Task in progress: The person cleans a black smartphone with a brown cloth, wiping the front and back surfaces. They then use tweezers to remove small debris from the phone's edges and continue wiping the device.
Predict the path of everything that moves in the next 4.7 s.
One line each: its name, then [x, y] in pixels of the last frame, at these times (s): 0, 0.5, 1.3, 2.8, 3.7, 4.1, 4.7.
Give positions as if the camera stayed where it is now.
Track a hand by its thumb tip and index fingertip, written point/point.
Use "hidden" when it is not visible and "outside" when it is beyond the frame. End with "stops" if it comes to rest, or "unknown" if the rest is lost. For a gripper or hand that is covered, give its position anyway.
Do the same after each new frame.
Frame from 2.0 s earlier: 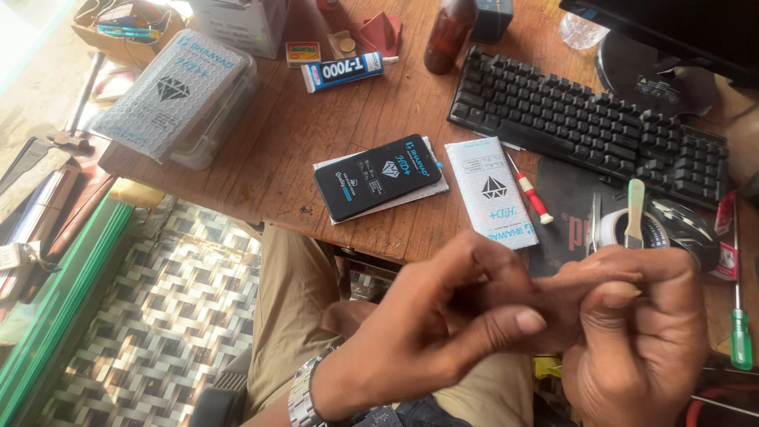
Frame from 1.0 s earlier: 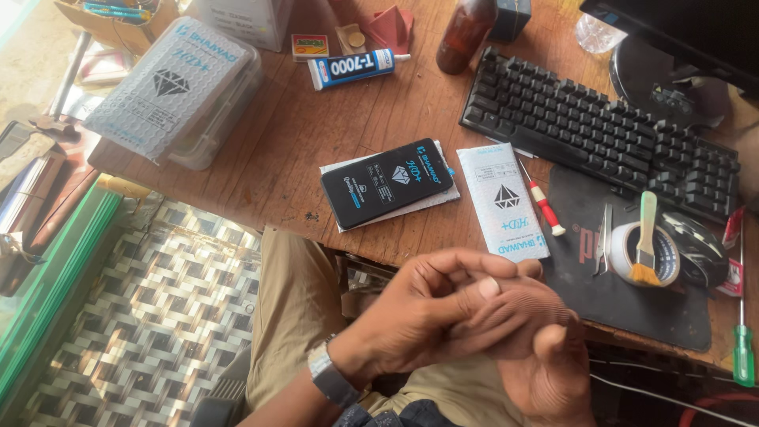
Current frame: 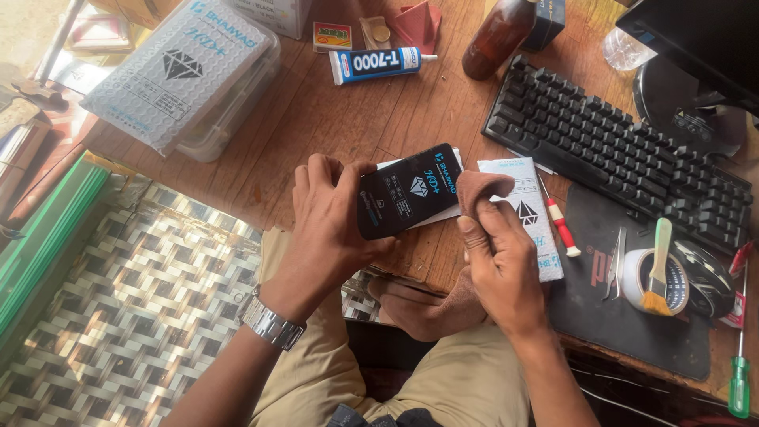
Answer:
black smartphone: [409, 191] [401, 187] [401, 197] [396, 189] [391, 184] stops
brown cloth: [451, 297] [426, 295] [429, 294] [439, 288] [431, 273] [443, 272] [432, 269]
left hand: [390, 245]/[369, 166] [401, 220]/[387, 170] [399, 214]/[387, 171] [400, 211]/[383, 167] stops
right hand: [461, 223]/[461, 198] [417, 229]/[410, 206] [425, 207]/[418, 186] [435, 199]/[425, 182] [428, 189]/[415, 173] [433, 174]/[424, 157] [437, 192]/[426, 176]

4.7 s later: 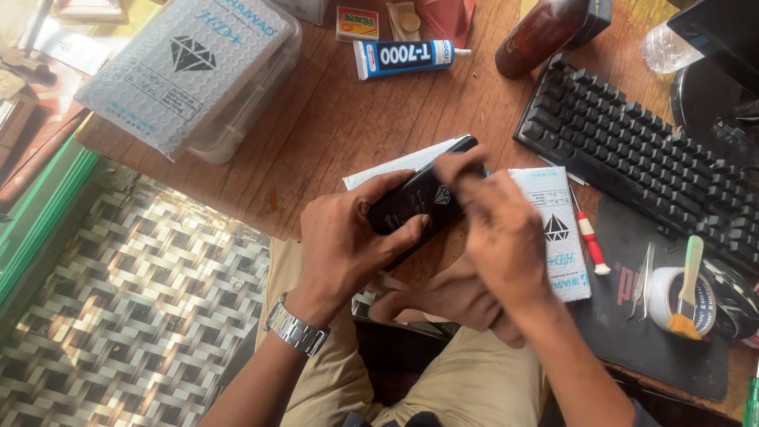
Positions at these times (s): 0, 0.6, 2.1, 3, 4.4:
brown cloth: [457, 294] [438, 295] [465, 296] [459, 300] [394, 278]
left hand: [425, 229]/[407, 179] [424, 231]/[409, 178] [426, 226]/[406, 177] [420, 222]/[404, 174] [415, 226]/[351, 124]
right hand: [465, 210]/[455, 193] [451, 210]/[438, 191] [465, 191]/[454, 175] [488, 175]/[474, 151] [424, 248]/[409, 231]

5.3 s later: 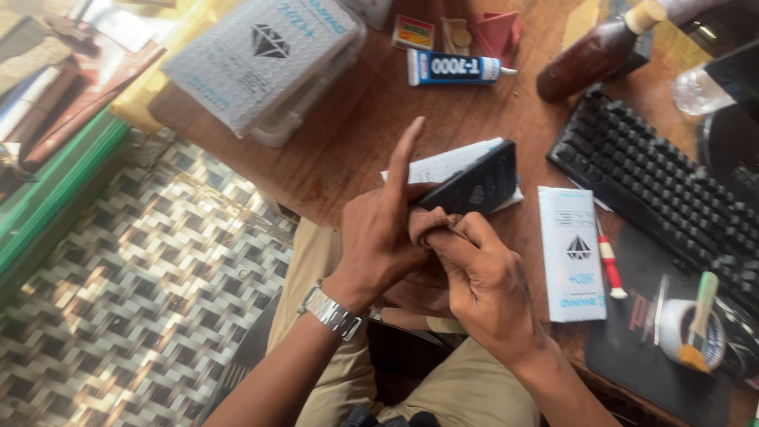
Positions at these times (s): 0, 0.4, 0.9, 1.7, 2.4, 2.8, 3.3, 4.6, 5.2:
black smartphone: [467, 189] [467, 192] [467, 183] [447, 191] [493, 194] [495, 245] [511, 221] [513, 222] [511, 232]
brown cloth: [425, 279] [421, 293] [428, 284] [468, 295] [496, 297] [543, 293] [533, 356] [555, 171] [560, 190]
left hand: [463, 220]/[414, 119] [450, 221]/[404, 115] [461, 225]/[405, 115] [450, 217]/[409, 113] [480, 225]/[464, 171] [508, 224]/[493, 185] [530, 216]/[517, 161] [512, 252]/[521, 155] [529, 258]/[549, 161]
right hand: [445, 249]/[430, 237] [458, 242]/[441, 226] [465, 234]/[435, 213] [533, 174]/[531, 153] [543, 204]/[527, 189] [557, 222]/[553, 196] [584, 288]/[596, 243] [539, 213]/[537, 173] [540, 229]/[543, 199]

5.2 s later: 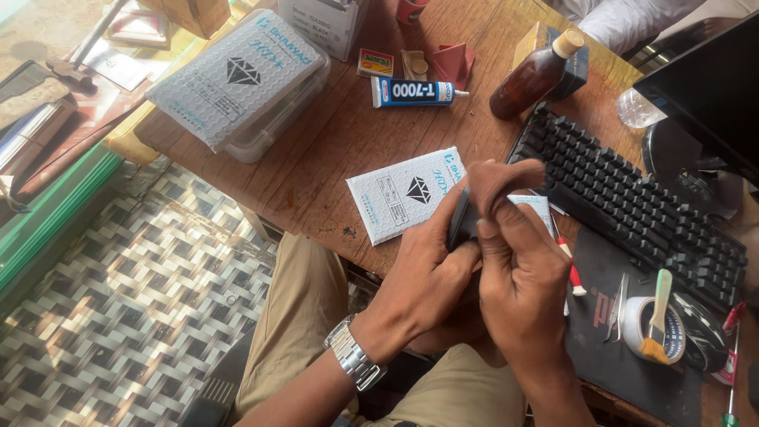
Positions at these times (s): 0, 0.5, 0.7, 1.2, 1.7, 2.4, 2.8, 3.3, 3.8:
black smartphone: [460, 222] [461, 237] [448, 246] [416, 195] [411, 196] [411, 196] [417, 195] [424, 194] [426, 195]
brown cloth: [498, 184] [502, 186] [507, 302] [474, 293] [462, 294] [462, 295] [454, 284] [454, 279] [461, 275]
left hand: [475, 242]/[486, 160] [472, 256]/[484, 175] [469, 213]/[472, 173] [439, 141]/[442, 115] [447, 146]/[446, 126] [445, 148]/[441, 127] [449, 150]/[442, 130] [455, 155]/[445, 129] [459, 154]/[447, 129]
right hand: [485, 218]/[485, 192] [488, 216]/[490, 191] [533, 209]/[533, 179] [492, 203]/[495, 166] [474, 184]/[469, 162] [473, 178]/[466, 159] [469, 201]/[464, 179] [470, 188]/[468, 167] [472, 183]/[467, 166]

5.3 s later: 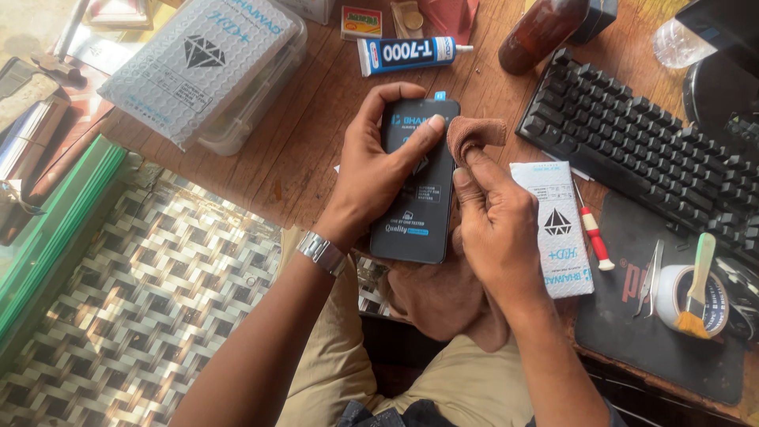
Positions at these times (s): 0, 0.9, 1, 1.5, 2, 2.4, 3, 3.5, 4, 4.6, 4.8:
black smartphone: [415, 181] [414, 192] [413, 192] [415, 195] [401, 170] [352, 119] [407, 209] [425, 190] stops
brown cloth: [448, 294] [438, 315] [442, 316] [442, 313] [483, 295] [461, 299] [478, 302] [480, 311] [444, 297] [431, 294] [472, 304]
white bubble envelope: [459, 176] [459, 176] [459, 176] [459, 176] [459, 176] [408, 139] [461, 201] [437, 231] stops
left hand: [440, 132]/[423, 102] [436, 135]/[417, 107] [436, 137]/[418, 109] [442, 141]/[424, 110] [426, 112]/[405, 77] [402, 79]/[370, 26] [452, 177]/[414, 145] [482, 168]/[473, 118] [443, 177]/[455, 141] [438, 186]/[455, 148] [439, 185]/[456, 150]
right hand: [459, 176]/[463, 148] [458, 248]/[454, 232] [457, 222]/[453, 205] [461, 224]/[463, 207] [525, 193]/[512, 184] [424, 199]/[430, 172] [484, 221]/[489, 197] [485, 235]/[489, 215] [447, 293]/[443, 266] [456, 269]/[440, 248] [487, 232]/[478, 215]

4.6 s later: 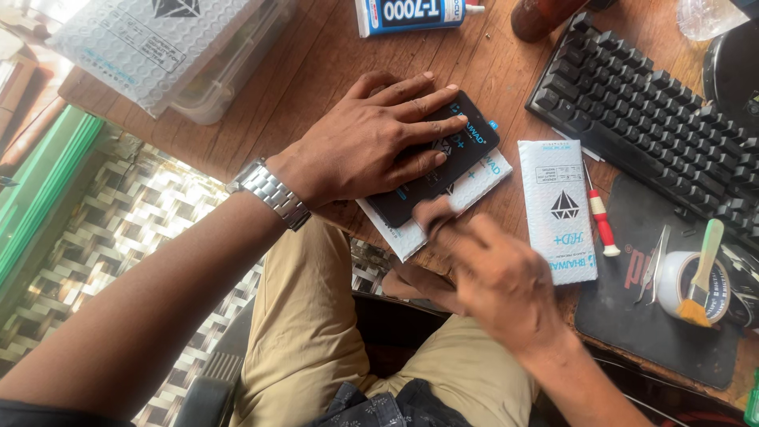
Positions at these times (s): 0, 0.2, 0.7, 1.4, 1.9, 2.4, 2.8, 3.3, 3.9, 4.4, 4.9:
brown cloth: [427, 275] [470, 287] [473, 289] [426, 275] [428, 272] [449, 273] [451, 278] [470, 275] [455, 266] [454, 265] [484, 258]
right hand: [455, 250]/[439, 227] [491, 211]/[483, 191] [504, 201]/[495, 184] [458, 230]/[455, 212] [461, 205]/[466, 187] [472, 189]/[482, 177] [469, 181]/[476, 161] [491, 171]/[496, 165] [475, 178]/[477, 166] [474, 185]/[478, 167] [512, 162]/[505, 146]

